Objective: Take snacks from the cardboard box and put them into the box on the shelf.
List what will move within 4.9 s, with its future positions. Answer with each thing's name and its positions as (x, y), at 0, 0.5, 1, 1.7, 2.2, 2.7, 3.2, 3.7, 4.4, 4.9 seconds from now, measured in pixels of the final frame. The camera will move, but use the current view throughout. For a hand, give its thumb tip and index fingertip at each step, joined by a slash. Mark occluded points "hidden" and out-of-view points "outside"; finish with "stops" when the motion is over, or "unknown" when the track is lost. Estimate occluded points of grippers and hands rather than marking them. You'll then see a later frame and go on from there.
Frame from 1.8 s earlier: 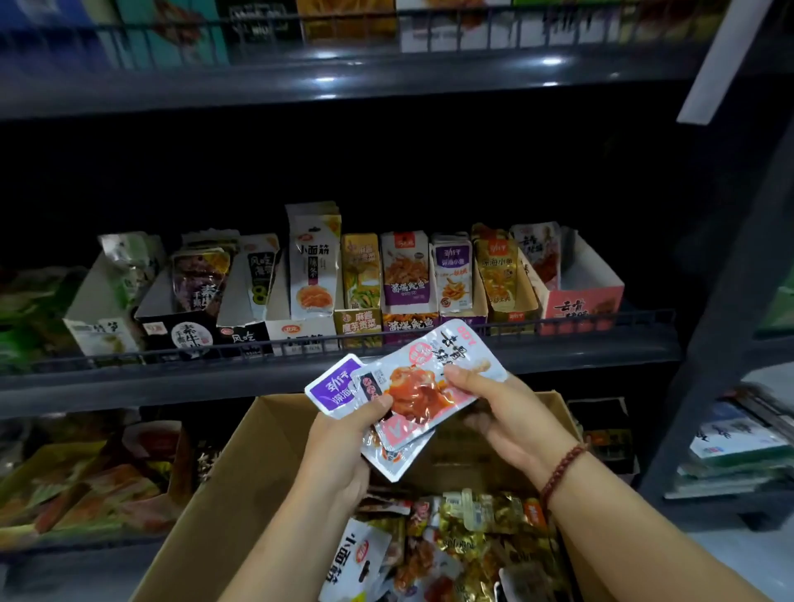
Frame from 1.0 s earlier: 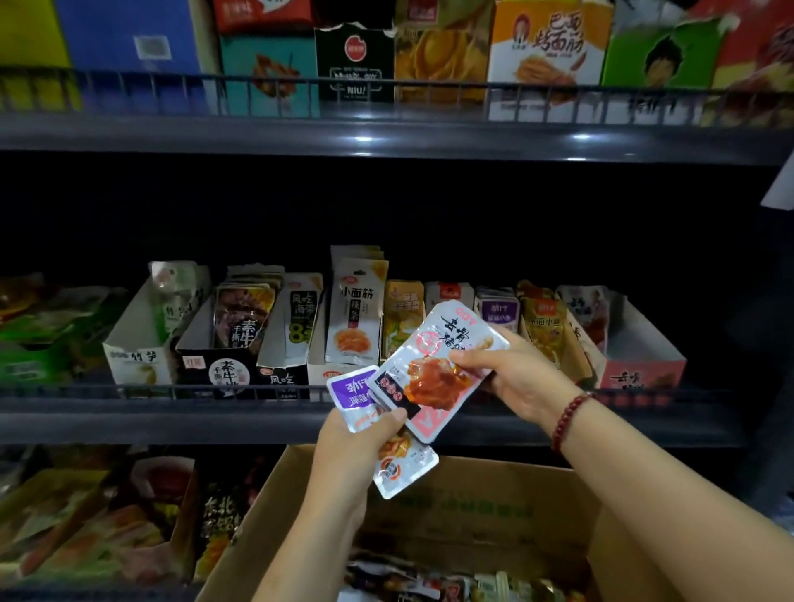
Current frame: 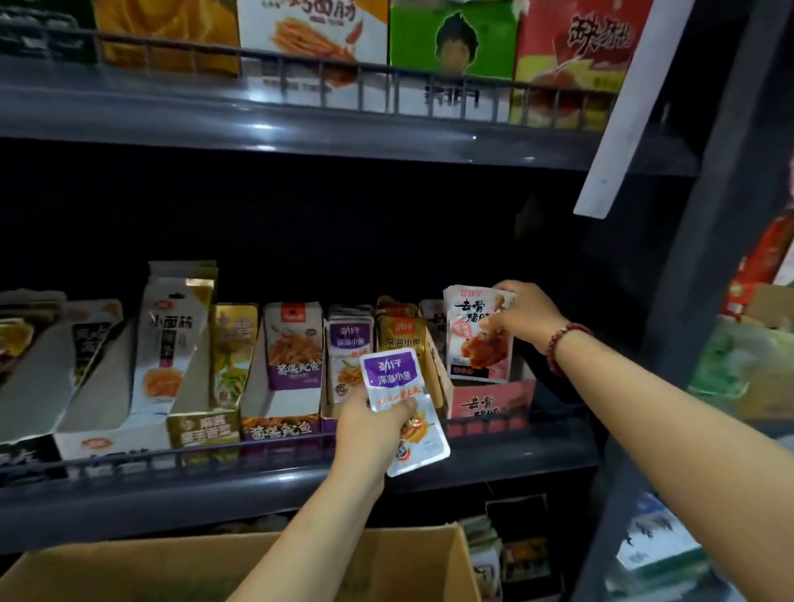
pink pork trotter snack packets: (479, 333) (459, 348) (462, 347) (456, 345) stops
purple and white fish snack packet: (404, 411) (407, 411) (416, 417) (408, 421) (383, 407) (346, 320) (352, 363) stops
left hand: (413, 401)/(404, 389) (414, 399)/(406, 384) (425, 407)/(417, 393) (404, 395)/(406, 390) (378, 395)/(376, 389) (337, 299)/(331, 279) (347, 341)/(344, 313) (348, 346)/(335, 313) outside outside
right hand: (481, 325)/(482, 302) (468, 336)/(461, 314) (470, 320)/(482, 316) (460, 343)/(466, 325) (394, 395)/(387, 396) (377, 413)/(366, 381) (374, 432)/(358, 407) (375, 435)/(360, 390) outside/(423, 575) outside/(428, 580)

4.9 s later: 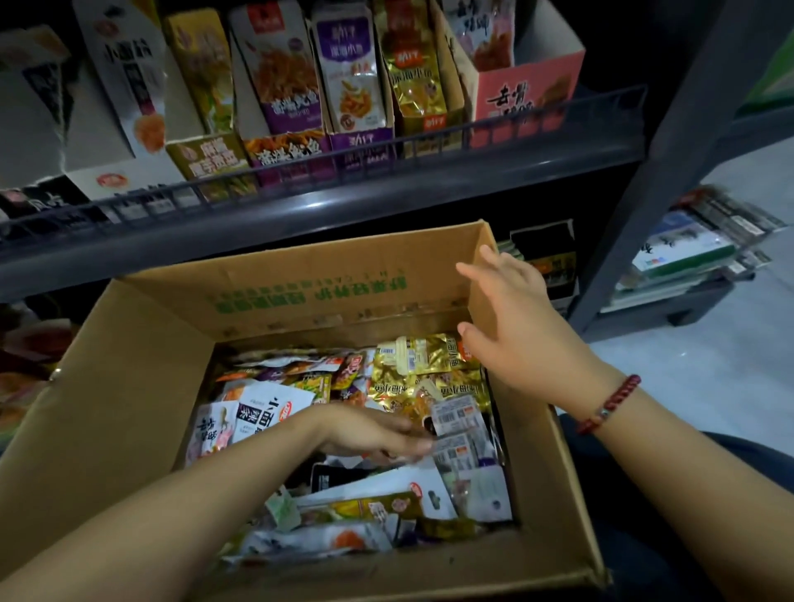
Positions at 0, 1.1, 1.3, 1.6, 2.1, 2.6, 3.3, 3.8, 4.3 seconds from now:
purple and white fish snack packet: hidden (428, 336) (382, 283) (359, 261) (314, 255) (323, 264) (333, 285) (349, 232) (375, 69)
white gluten strip snack packet: hidden (385, 399) (365, 376) (333, 367) (299, 342) (290, 350) (313, 354) (331, 323) (296, 241)
left hand: (429, 446)/(426, 437) (374, 347)/(380, 347) (331, 322)/(342, 313) (286, 293)/(297, 288) (239, 281)/(263, 278) (249, 290)/(256, 289) (261, 289)/(273, 282) (277, 253)/(286, 245) (260, 165)/(257, 171)
right hand: (455, 320)/(453, 253) (451, 301)/(441, 257) (442, 274)/(416, 288) (400, 278)/(393, 280) (371, 271)/(360, 248) (376, 270)/(353, 247) (380, 258)/(378, 221) (394, 208)/(389, 185) (404, 2)/outside

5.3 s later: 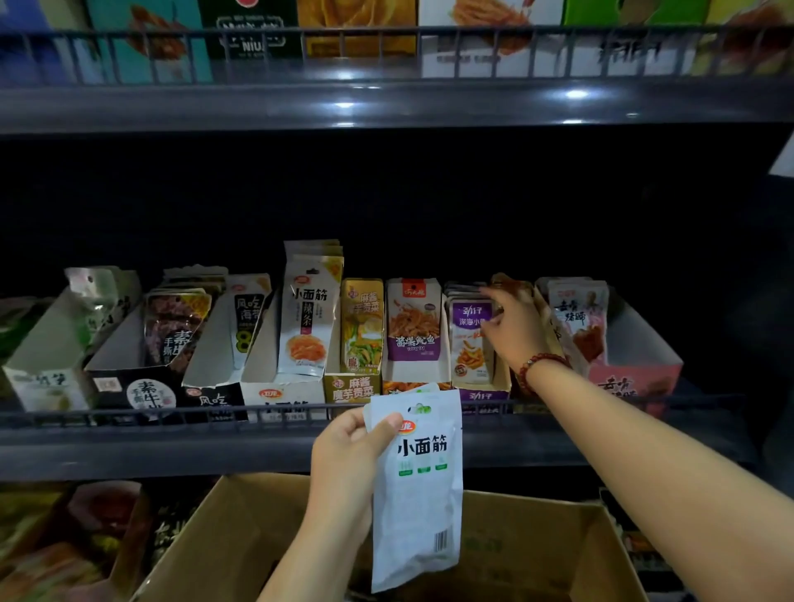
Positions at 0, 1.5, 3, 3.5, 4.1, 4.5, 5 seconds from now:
white gluten strip snack packet: (417, 487) (477, 534) (305, 286) (317, 316) (318, 316) (312, 311) (304, 317)
green bamboo shoot packet: hidden (365, 540) (112, 430) (128, 421) (143, 422) (152, 418) (132, 415)
left hand: (401, 417)/(396, 412) (369, 531)/(382, 507) (184, 421)/(181, 405) (208, 410)/(207, 393) (218, 411)/(220, 397) (223, 412)/(225, 397) (215, 411)/(212, 396)
right hand: (489, 319)/(484, 286) (490, 500)/(483, 493) (300, 262)/(313, 263) (316, 297)/(327, 294) (306, 308)/(331, 293) (307, 300)/(323, 284) (302, 287)/(310, 246)

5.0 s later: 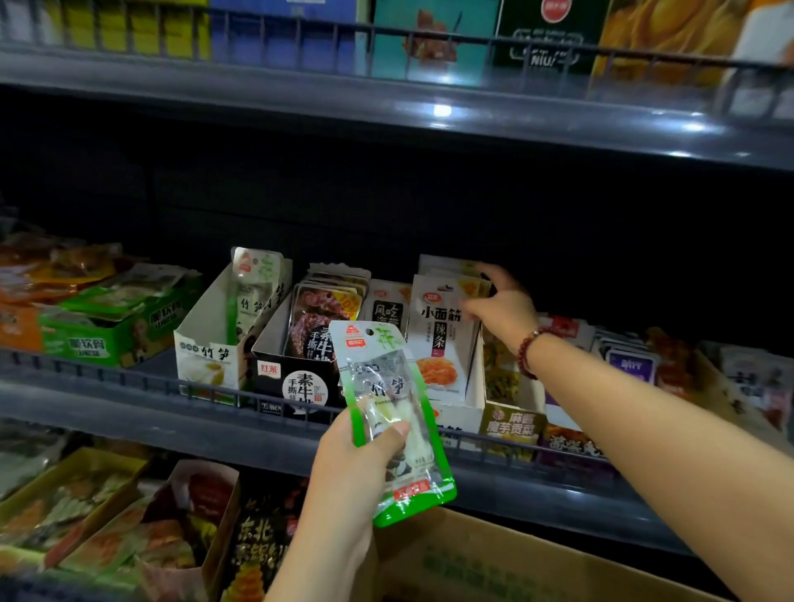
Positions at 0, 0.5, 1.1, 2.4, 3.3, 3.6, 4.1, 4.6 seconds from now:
green bamboo shoot packet: (392, 420) (300, 374) (256, 246) (257, 289) stops
left hand: (404, 423)/(402, 407) (307, 390)/(303, 377) (226, 390)/(225, 333) (410, 545)/(420, 481) outside outside outside outside
right hand: (462, 305)/(472, 264) (321, 325)/(326, 344) (273, 232)/(273, 234) (436, 564)/(429, 535) outside outside outside outside

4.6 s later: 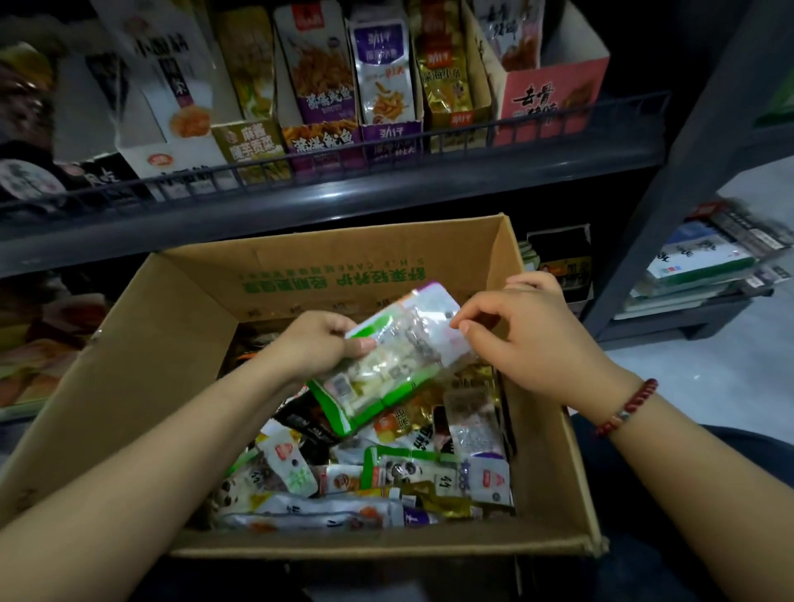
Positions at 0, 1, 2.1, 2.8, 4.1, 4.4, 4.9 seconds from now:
pair of green bamboo shoot packets: (387, 357) (369, 276) (232, 177) (315, 184) (36, 185) outside outside
purple squid snack packet: hidden (294, 240) (157, 144) (132, 185) outside outside outside
black vegetarian steak snack packet: (310, 416) (384, 386) (264, 298) (205, 302) (40, 312) outside outside
left hand: (378, 340)/(371, 351) (346, 289)/(350, 268) (224, 188)/(215, 165) (167, 235)/(173, 211) outside outside outside
right hand: (458, 313)/(446, 315) (369, 294)/(383, 258) (251, 163)/(226, 140) (334, 136)/(320, 140) (32, 205)/(31, 135) outside outside

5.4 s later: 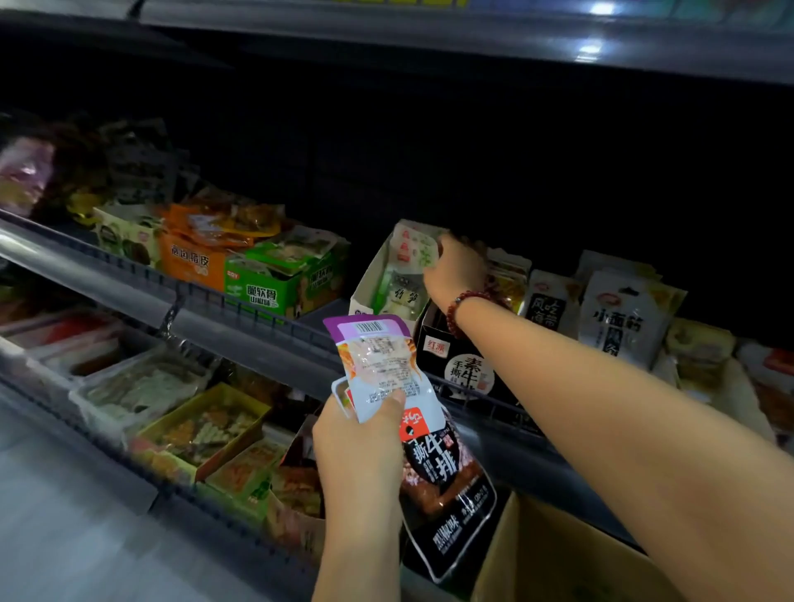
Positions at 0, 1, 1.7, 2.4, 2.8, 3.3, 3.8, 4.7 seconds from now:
purple squid snack packet: (382, 372) (564, 421) outside outside outside outside (775, 406) outside
black vegetarian steak snack packet: (431, 478) (580, 563) outside outside outside outside outside outside
left hand: (398, 391)/(392, 374) (568, 458)/(546, 433) (777, 582)/outside outside outside (756, 557)/(761, 531) (772, 557)/(764, 532) (785, 525)/(755, 498)
right hand: (429, 266)/(432, 249) (589, 331)/(571, 339) outside outside outside outside outside outside

